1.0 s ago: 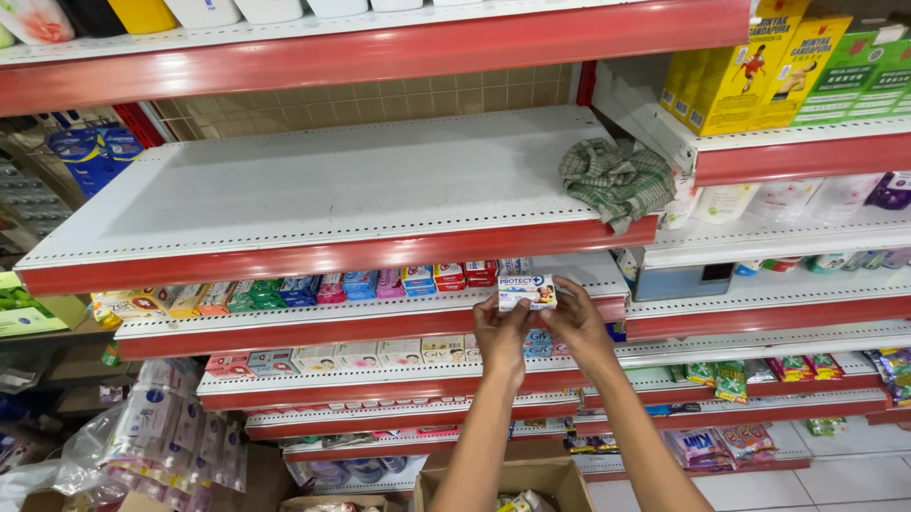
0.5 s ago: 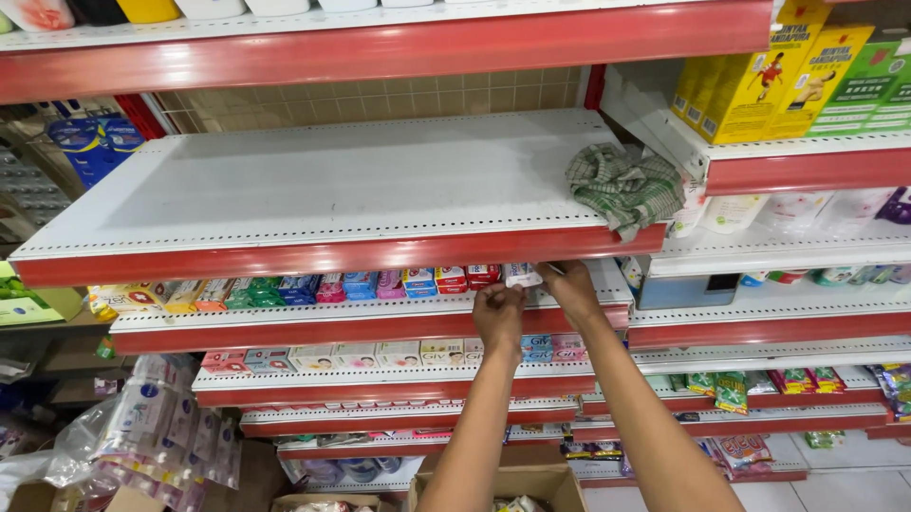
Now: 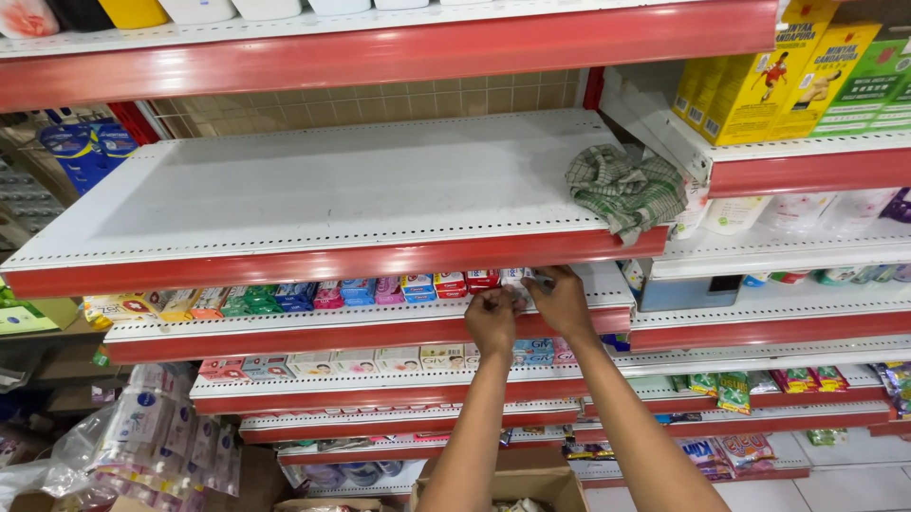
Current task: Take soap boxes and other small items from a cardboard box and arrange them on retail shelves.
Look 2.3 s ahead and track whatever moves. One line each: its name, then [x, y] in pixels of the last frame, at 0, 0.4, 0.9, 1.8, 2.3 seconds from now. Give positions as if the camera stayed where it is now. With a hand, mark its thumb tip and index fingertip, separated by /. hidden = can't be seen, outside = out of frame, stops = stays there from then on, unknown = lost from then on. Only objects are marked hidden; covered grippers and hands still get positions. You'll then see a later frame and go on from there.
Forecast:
left hand: [507, 288]/[508, 291] [509, 291]/[512, 295] [467, 364]/[468, 361] outside outside/[431, 504]
right hand: [524, 282]/[530, 261] [524, 280]/[535, 258] [534, 294]/[543, 272] outside outside

